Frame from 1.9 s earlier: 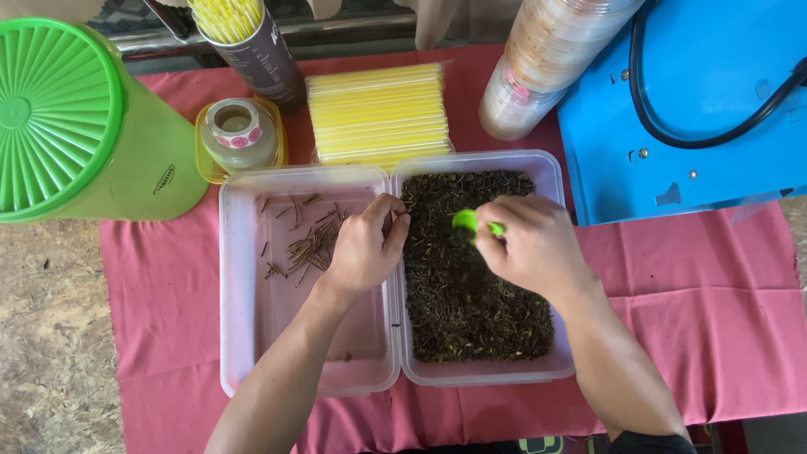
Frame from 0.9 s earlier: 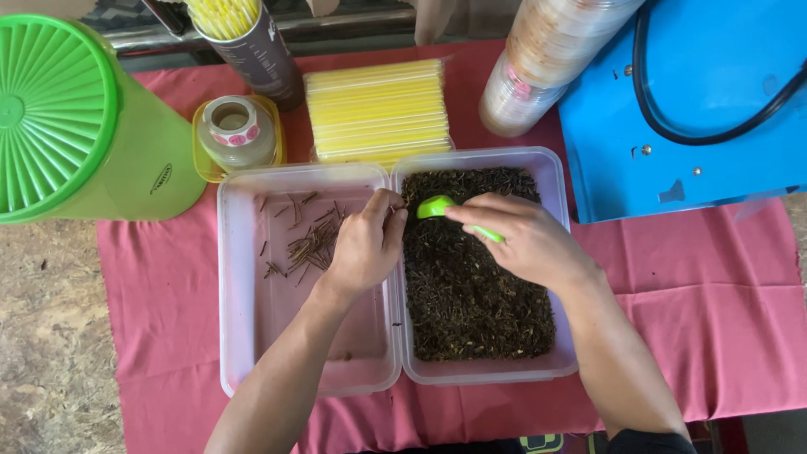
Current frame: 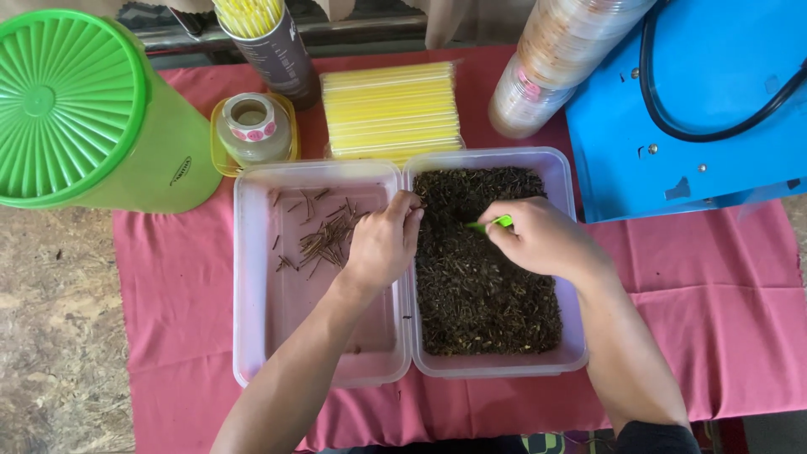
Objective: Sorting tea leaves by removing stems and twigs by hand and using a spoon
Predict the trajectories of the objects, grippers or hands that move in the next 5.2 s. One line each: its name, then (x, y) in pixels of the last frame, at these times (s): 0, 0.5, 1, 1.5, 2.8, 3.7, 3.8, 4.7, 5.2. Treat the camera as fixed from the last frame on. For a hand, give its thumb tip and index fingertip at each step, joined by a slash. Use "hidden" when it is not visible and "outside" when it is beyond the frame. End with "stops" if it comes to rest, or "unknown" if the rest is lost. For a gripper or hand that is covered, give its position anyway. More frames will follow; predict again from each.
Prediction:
green plastic spoon: (489, 224) (498, 234) (504, 201) (476, 209) (496, 210) (481, 219) (484, 221) (449, 205) (479, 189)
right hand: (493, 226)/(482, 232) (489, 246)/(477, 259) (520, 207)/(496, 196) (488, 219)/(471, 212) (510, 206)/(500, 210) (487, 216)/(492, 222) (495, 212)/(494, 226) (465, 224)/(442, 201) (496, 214)/(472, 182)

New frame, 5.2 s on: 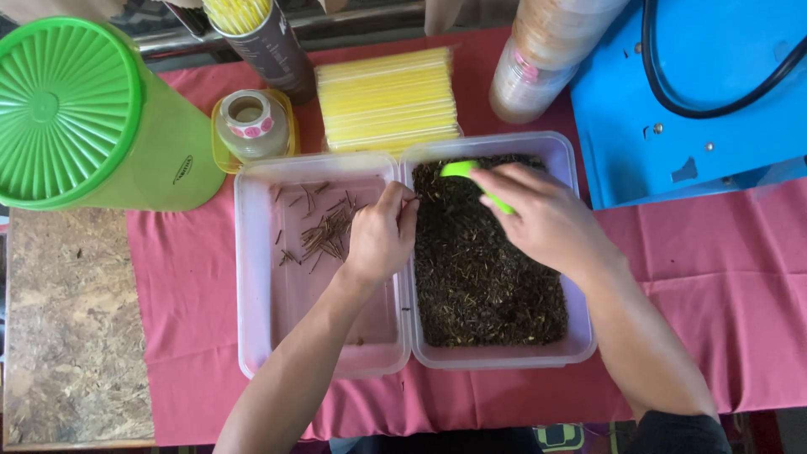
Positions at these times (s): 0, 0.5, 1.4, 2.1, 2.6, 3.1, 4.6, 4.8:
green plastic spoon: (472, 177) (465, 188) (525, 161) (492, 228) (508, 224) (484, 216) (495, 212) (500, 202)
left hand: (417, 206)/(414, 203) (415, 207)/(413, 202) (417, 206)/(413, 201) (415, 204)/(412, 199) (415, 205)/(412, 199) (413, 205)/(410, 199) (419, 205)/(416, 202) (426, 207)/(430, 212)
right hand: (491, 203)/(463, 170) (477, 196)/(462, 182) (534, 190)/(524, 165) (507, 232)/(487, 229) (533, 235)/(508, 222) (502, 228)/(484, 215) (516, 201)/(502, 197) (524, 191)/(511, 189)

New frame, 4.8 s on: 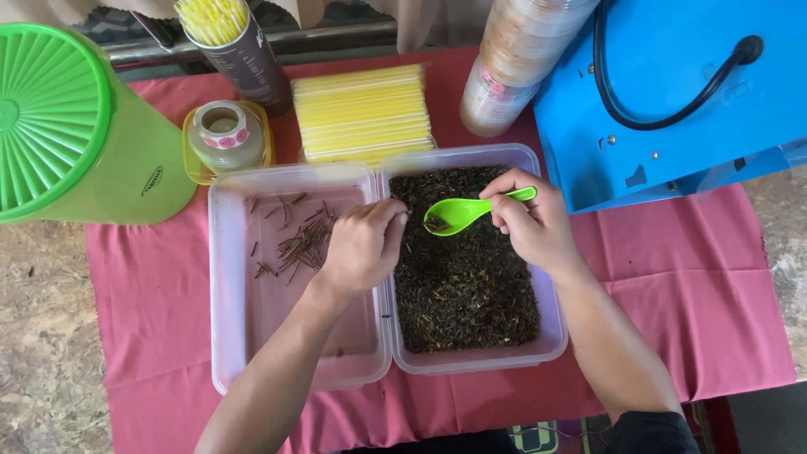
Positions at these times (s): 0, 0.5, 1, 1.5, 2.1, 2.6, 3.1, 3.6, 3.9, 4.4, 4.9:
green plastic spoon: (474, 209) (463, 213) (460, 214) (462, 210) (465, 206) (460, 226) (454, 225) (457, 218) (458, 214) (459, 227) (446, 233)
small bunch of brown tea stems: (436, 223) (427, 226) (427, 228) (426, 222) (419, 226) (414, 232) (417, 236) (418, 230) (410, 215) (356, 220) hidden
left hand: (403, 215)/(408, 220) (413, 224)/(407, 228) (414, 226)/(411, 226) (412, 222)/(410, 229) (412, 227)/(414, 228) (410, 234)/(413, 234) (411, 241)/(411, 239) (410, 233)/(410, 233) (403, 222)/(411, 224) (353, 230)/(351, 224) (349, 247)/(348, 239)
right hand: (496, 199)/(484, 197) (483, 205)/(470, 201) (480, 206)/(466, 205) (482, 199)/(470, 197) (486, 199)/(475, 197) (478, 210)/(467, 220) (470, 213)/(462, 220) (473, 209)/(461, 211) (476, 204)/(465, 204) (478, 218)/(467, 214) (458, 226)/(456, 231)

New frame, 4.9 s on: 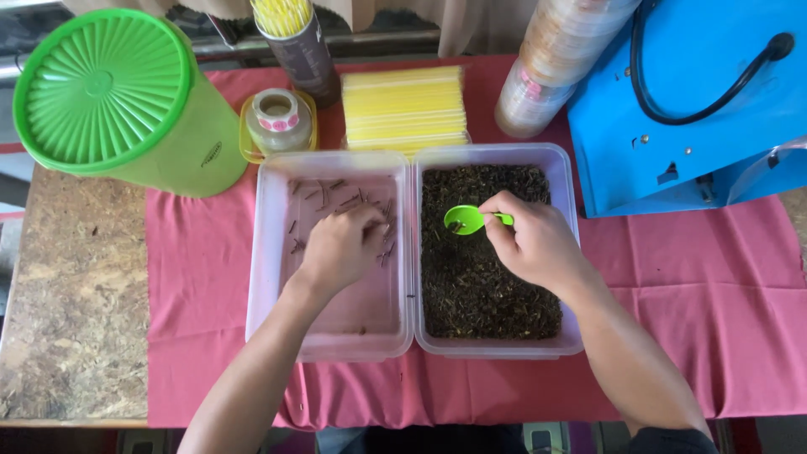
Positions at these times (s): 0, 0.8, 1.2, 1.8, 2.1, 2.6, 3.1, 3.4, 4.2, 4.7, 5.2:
left hand: (381, 231)/(381, 223) (426, 230)/(434, 222) (425, 227)/(436, 221) (422, 220)/(433, 217) (420, 220)/(433, 217) (421, 225)/(430, 219) (423, 225)/(430, 218) (423, 237)/(430, 225) (421, 239)/(429, 225) (430, 229)/(431, 226) (427, 228)/(430, 229)
right hand: (488, 213)/(485, 219) (496, 210)/(487, 216) (485, 212)/(474, 219) (477, 214)/(467, 217) (483, 207)/(470, 213) (478, 230)/(473, 229) (491, 213)/(487, 220) (486, 209)/(484, 223) (479, 207)/(475, 218) (496, 197)/(485, 201) (495, 196)/(483, 200)

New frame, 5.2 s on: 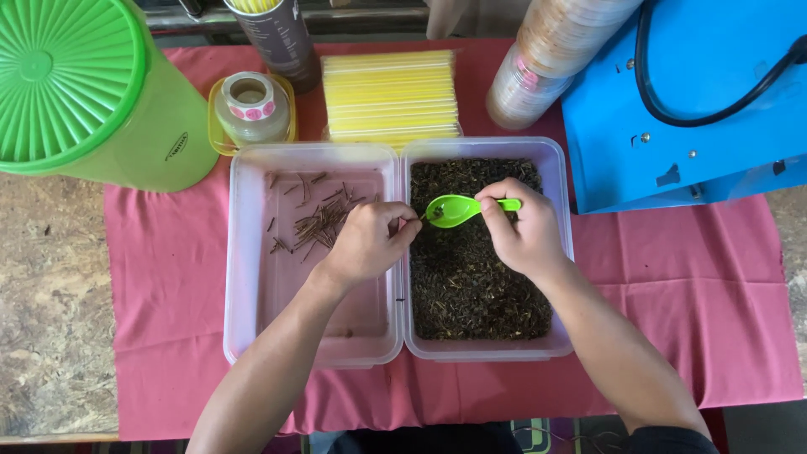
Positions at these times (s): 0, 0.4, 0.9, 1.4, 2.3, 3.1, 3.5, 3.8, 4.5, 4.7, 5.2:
green plastic spoon: (467, 208) (471, 211) (482, 200) (494, 213) (474, 202) (466, 213) (472, 206) (470, 206) (516, 204) (522, 198) (505, 206)
thin brown tea stem: (422, 218) (382, 218) hidden hidden hidden hidden hidden hidden hidden hidden hidden
left hand: (415, 225)/(418, 226) (382, 225)/(384, 227) (352, 226)/(351, 227) (417, 225)/(400, 230) (415, 216)/(423, 199) (421, 218)/(426, 208) (425, 215)/(427, 210) (424, 214)/(423, 215) (414, 208)/(416, 209) (410, 204)/(412, 210) (418, 207)/(413, 213)
right hand: (489, 193)/(476, 197) (483, 208)/(477, 212) (495, 201)/(490, 200) (495, 211)/(503, 220) (484, 198)/(479, 197) (478, 205)/(471, 208) (491, 197)/(481, 202) (490, 198)/(478, 202) (529, 196)/(531, 209) (531, 190)/(539, 203) (515, 195)/(523, 209)

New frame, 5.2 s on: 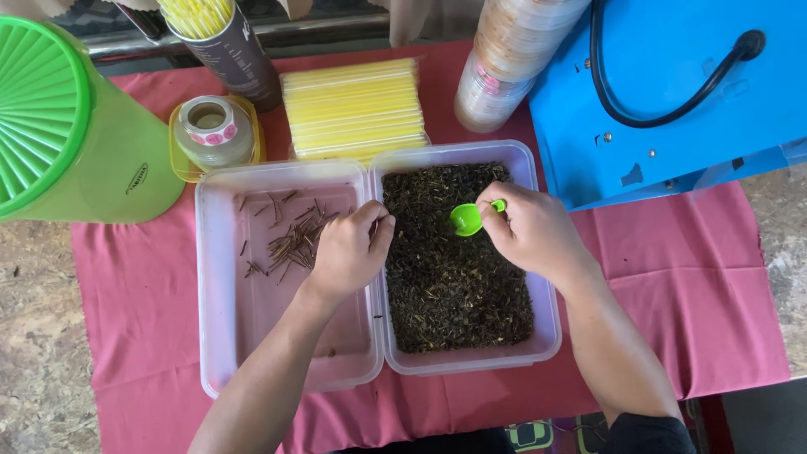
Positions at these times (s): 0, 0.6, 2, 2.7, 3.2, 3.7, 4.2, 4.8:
green plastic spoon: (475, 216) (474, 217) (454, 215) stops
left hand: (390, 221)/(386, 228) (393, 223)/(391, 223) (414, 230)/(416, 231) (416, 235)/(415, 232) (421, 236)/(418, 234) (424, 238)/(423, 236) (416, 243)/(412, 238) (402, 238)/(409, 234)
right hand: (484, 204)/(493, 217) (487, 203)/(487, 222) (471, 203)/(458, 207) (464, 204)/(454, 213) (467, 203)/(455, 207) (466, 203)/(455, 208) (462, 206)/(452, 211) (470, 203)/(457, 206)

